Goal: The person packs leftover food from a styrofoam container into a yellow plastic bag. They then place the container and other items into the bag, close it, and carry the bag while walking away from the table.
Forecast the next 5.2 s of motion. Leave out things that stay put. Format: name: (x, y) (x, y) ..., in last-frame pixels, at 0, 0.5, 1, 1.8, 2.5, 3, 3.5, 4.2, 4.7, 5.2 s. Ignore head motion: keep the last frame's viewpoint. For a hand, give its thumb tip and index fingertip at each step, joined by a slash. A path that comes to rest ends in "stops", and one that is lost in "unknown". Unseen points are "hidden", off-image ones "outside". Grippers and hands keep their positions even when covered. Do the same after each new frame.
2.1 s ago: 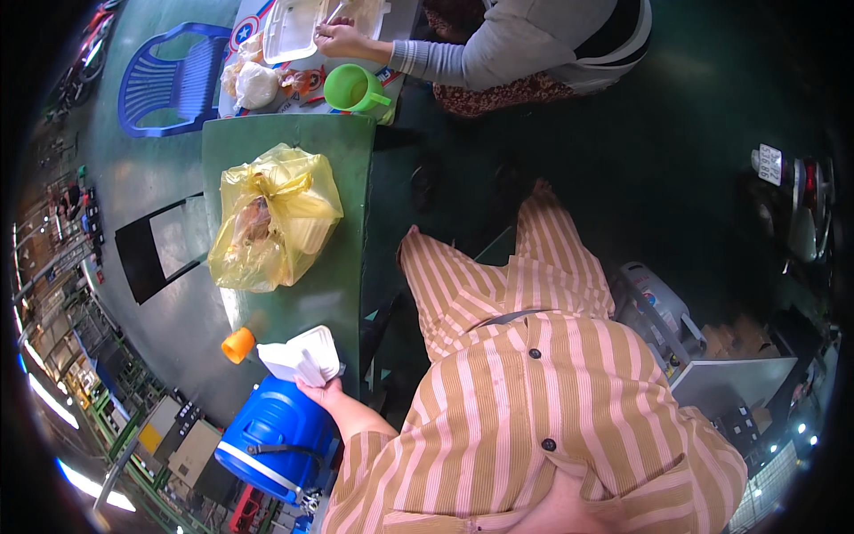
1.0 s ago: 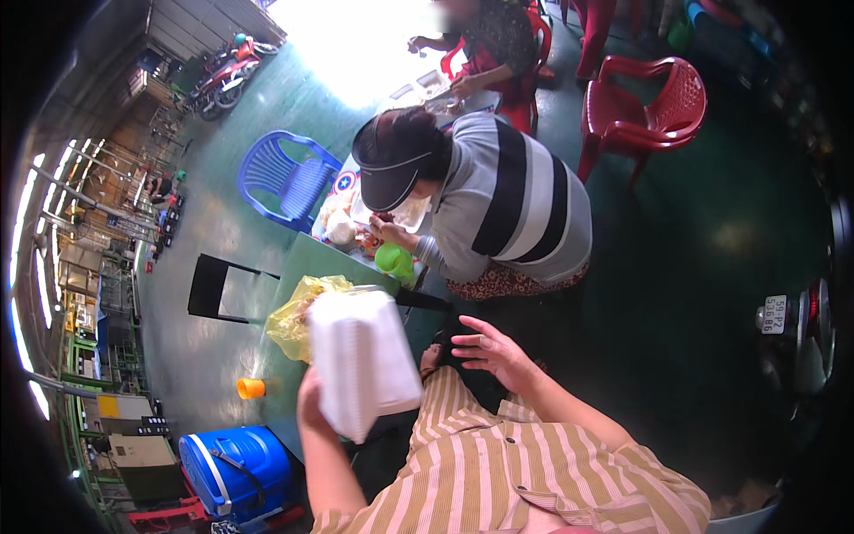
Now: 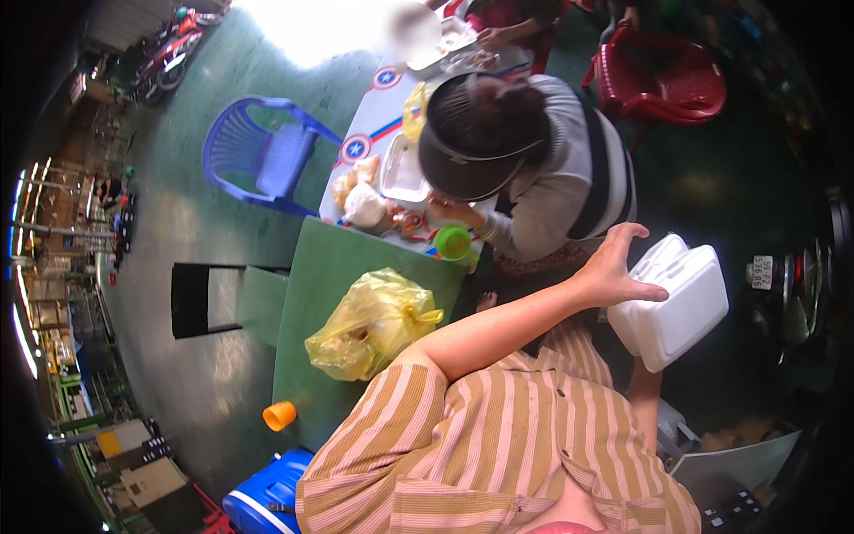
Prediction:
white styrofoam food containers: (674, 302) (691, 310) (689, 336) (732, 332) (742, 296) (721, 246) (692, 223) (687, 221) stops
left hand: (658, 299)/(640, 230) (575, 299)/(571, 256) (542, 279)/(541, 267) (477, 323)/(471, 323) (504, 334)/(501, 335) (523, 333)/(522, 334) (505, 319)/(500, 323) (465, 326)/(463, 328) (469, 323)/(467, 323) (501, 312)/(500, 311)
right hand: (678, 306)/(664, 294) (684, 308)/(671, 294) (688, 330)/(679, 315) (724, 323)/(716, 314) (732, 294)/(723, 288) (718, 248)/(708, 243) (696, 229)/(688, 220) unknown

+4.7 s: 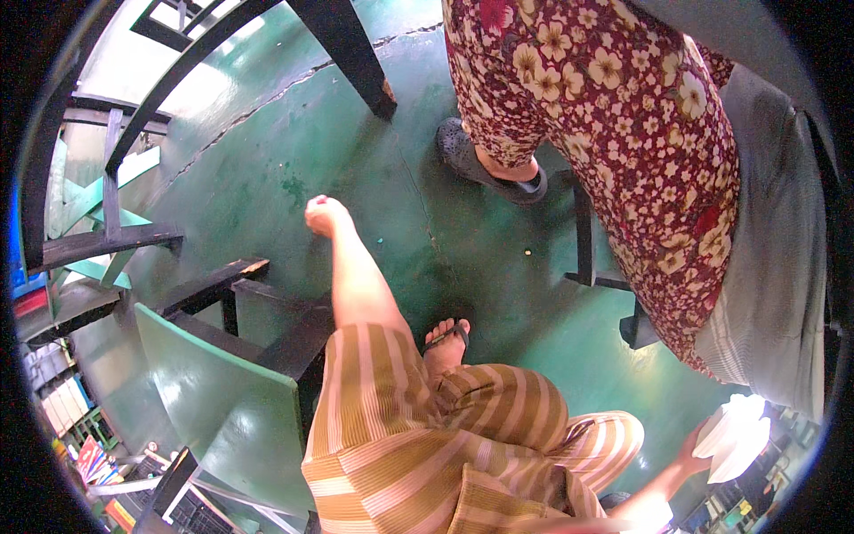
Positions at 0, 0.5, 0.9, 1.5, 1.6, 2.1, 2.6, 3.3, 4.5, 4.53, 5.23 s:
white styrofoam food containers: (735, 437) (733, 430) (724, 434) (713, 447) (713, 448) (712, 444) (711, 439) hidden hidden hidden hidden
left hand: (325, 204)/(324, 200) (382, 238)/(382, 236) (517, 252)/(517, 251) (548, 200)/(548, 195) (545, 201)/(545, 194) (498, 214)/(499, 214) (418, 231)/(417, 230) (589, 326)/(584, 316) unknown
right hand: (734, 442)/(734, 424) (730, 438)/(730, 418) (718, 441)/(719, 421) (705, 457)/(709, 435) (706, 459)/(710, 436) (710, 453)/(710, 432) (707, 447)/(711, 424) unknown

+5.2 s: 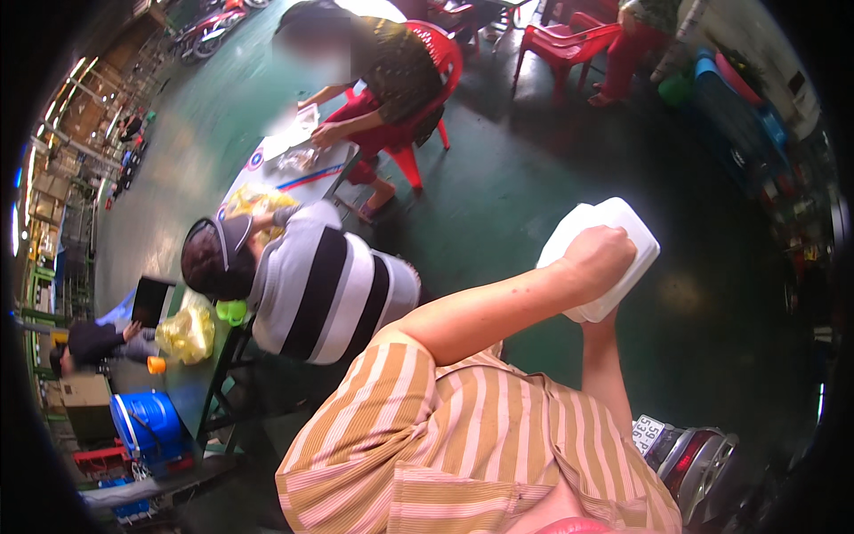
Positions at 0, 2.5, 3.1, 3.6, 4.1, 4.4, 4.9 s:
left hand: (605, 265)/(609, 259) (372, 9)/(365, 12) (304, 1)/(298, 2) outside outside outside outside

